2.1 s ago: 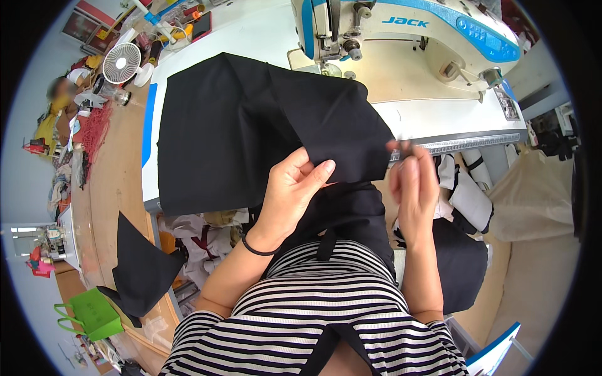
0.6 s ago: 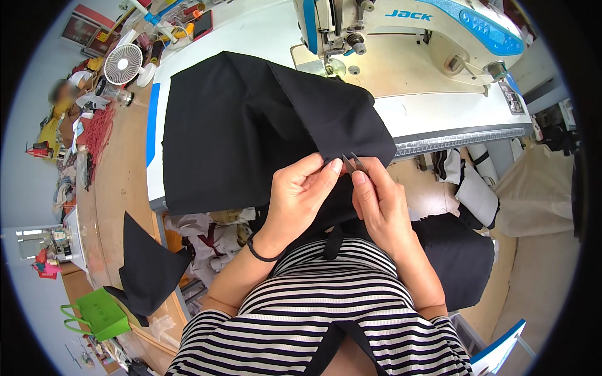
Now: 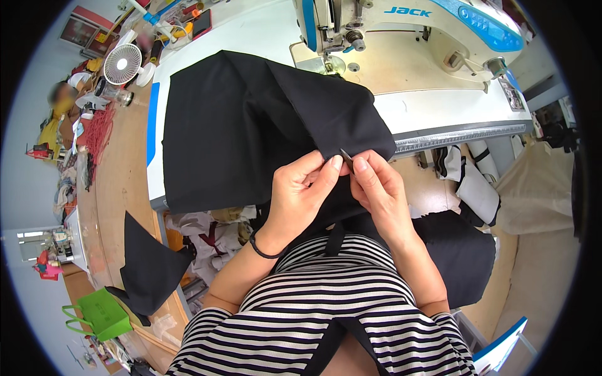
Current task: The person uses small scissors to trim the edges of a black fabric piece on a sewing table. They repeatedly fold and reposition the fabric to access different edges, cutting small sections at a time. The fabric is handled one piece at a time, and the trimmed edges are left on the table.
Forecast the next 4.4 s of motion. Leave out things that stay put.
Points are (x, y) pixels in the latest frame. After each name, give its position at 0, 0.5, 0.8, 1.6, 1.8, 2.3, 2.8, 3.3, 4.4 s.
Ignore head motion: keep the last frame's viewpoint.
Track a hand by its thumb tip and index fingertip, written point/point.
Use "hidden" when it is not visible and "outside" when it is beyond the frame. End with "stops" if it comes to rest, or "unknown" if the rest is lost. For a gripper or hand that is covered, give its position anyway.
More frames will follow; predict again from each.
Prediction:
small thread snips: (349, 161) (360, 161) (360, 161) (377, 153) (412, 146) (357, 167) stops
left hand: (337, 161)/(343, 161) (329, 157)/(342, 149) (328, 157)/(341, 151) (341, 164)/(341, 162) (342, 163)/(342, 164) (334, 164)/(342, 170) stops
right hand: (367, 156)/(343, 172) (361, 168)/(348, 164) (359, 169)/(349, 164) (349, 160)/(366, 152) (382, 146)/(393, 142) (359, 176)/(350, 169) (354, 180)/(347, 172) stops

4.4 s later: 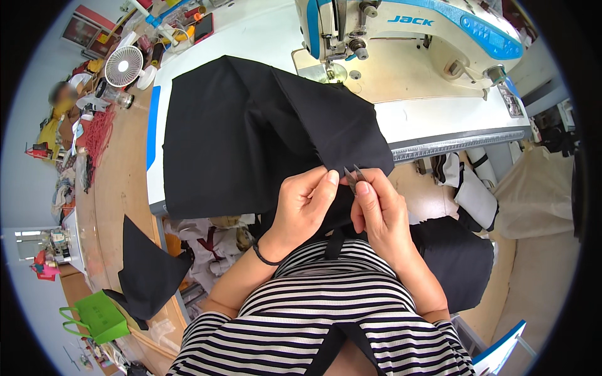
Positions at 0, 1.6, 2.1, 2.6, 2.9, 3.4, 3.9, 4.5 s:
small thread snips: (355, 179) (406, 145) (388, 128) (381, 155) (379, 154) (391, 130) (403, 141) (481, 113)
large black fabric piece: (264, 133) (258, 132) (257, 134) (255, 132) (255, 130) (257, 133) (258, 133) (241, 123)
left hand: (332, 173)/(343, 182) (352, 149)/(353, 146) (347, 142)/(350, 148) (333, 133)/(347, 145) (343, 147)/(349, 151) (347, 156)/(347, 152) (340, 143)/(337, 140) (304, 95)/(309, 95)
right hand: (358, 185)/(347, 181) (381, 145)/(391, 164) (371, 127)/(370, 139) (357, 155)/(364, 141) (357, 144)/(362, 140) (380, 133)/(371, 146) (395, 146)/(389, 146) (467, 110)/(459, 98)

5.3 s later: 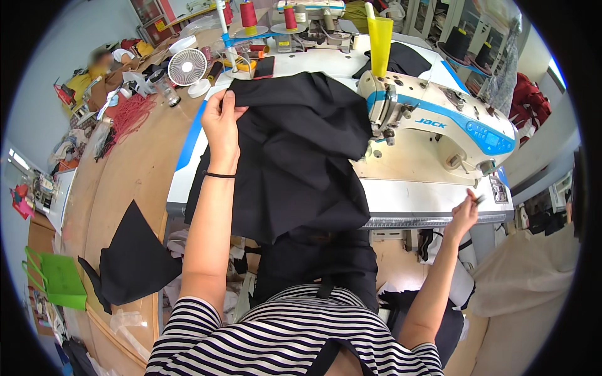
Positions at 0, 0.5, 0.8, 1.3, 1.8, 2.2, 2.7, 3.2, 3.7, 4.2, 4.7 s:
small thread snips: (477, 201) (417, 177) (424, 178) stops
large black fabric piece: (287, 132) (279, 155) (280, 163) (281, 163) (280, 168) (282, 150) (289, 162) (264, 181) (272, 179) (271, 177) (265, 154)
large black fabric piece: (315, 205) (315, 205) (315, 205) (315, 205) (315, 205) (315, 205) (315, 205) (315, 205) (315, 205) (305, 216) (313, 210)
left hand: (239, 91)/(244, 89) (220, 124)/(226, 122) (209, 149)/(215, 149) (222, 147)/(226, 148) (226, 150)/(229, 150) (217, 135)/(222, 135) (227, 130)/(232, 130) (236, 137)/(241, 133) (245, 155)/(251, 143) (252, 157)/(251, 150) (276, 174)/(273, 168)
right hand: (467, 194)/(465, 189) (417, 180)/(426, 170) (349, 196)/(348, 187) (365, 168)/(359, 181) (396, 215)/(400, 210) (357, 153)/(355, 156) (356, 175)/(349, 180) (307, 254)/(295, 243) (265, 156)/(266, 124) (280, 141)/(285, 144) (291, 172)/(308, 172)

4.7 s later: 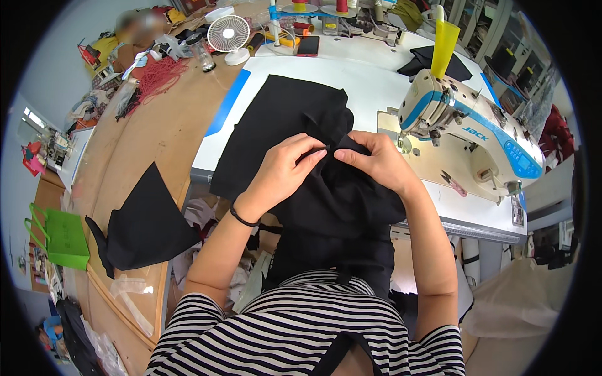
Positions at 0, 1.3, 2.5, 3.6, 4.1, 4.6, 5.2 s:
large black fabric piece: (306, 132) (288, 147) (135, 192) (135, 192) (132, 199) (128, 219) (106, 261)
large black fabric piece: (362, 197) (360, 172) (311, 170) hidden hidden hidden hidden
pointed black fabric piece: (146, 224) (146, 224) (146, 224) (146, 224) (146, 224) (159, 241) hidden
left hand: (321, 153)/(317, 147) (303, 163)/(285, 127) (223, 178)/(212, 155) (194, 193)/(180, 178) (131, 202)/(134, 192) (142, 242)/(132, 236) (137, 231)/(131, 216)
right hand: (337, 154)/(352, 158) (388, 178)/(398, 166) (399, 172)/(403, 166) (419, 275)/(425, 263) (442, 196)/(446, 179) (455, 187)/(456, 179) (452, 184)/(459, 171)

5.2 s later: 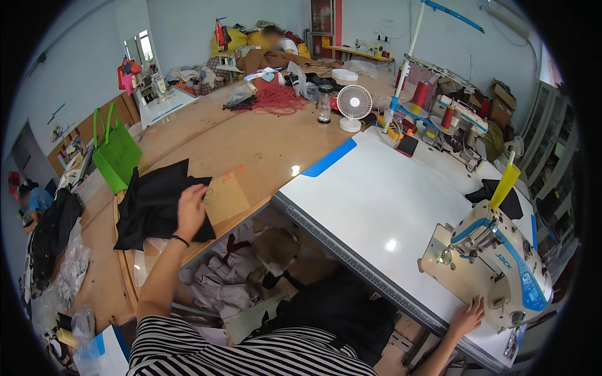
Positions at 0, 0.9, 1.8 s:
large black fabric piece: (158, 202) (187, 208) (187, 208)
left hand: (198, 203)/(202, 189) (339, 208)/(348, 203) (347, 212)/(356, 207)
right hand: (468, 306)/(479, 296) (443, 271)/(456, 261) (467, 290)/(469, 293)

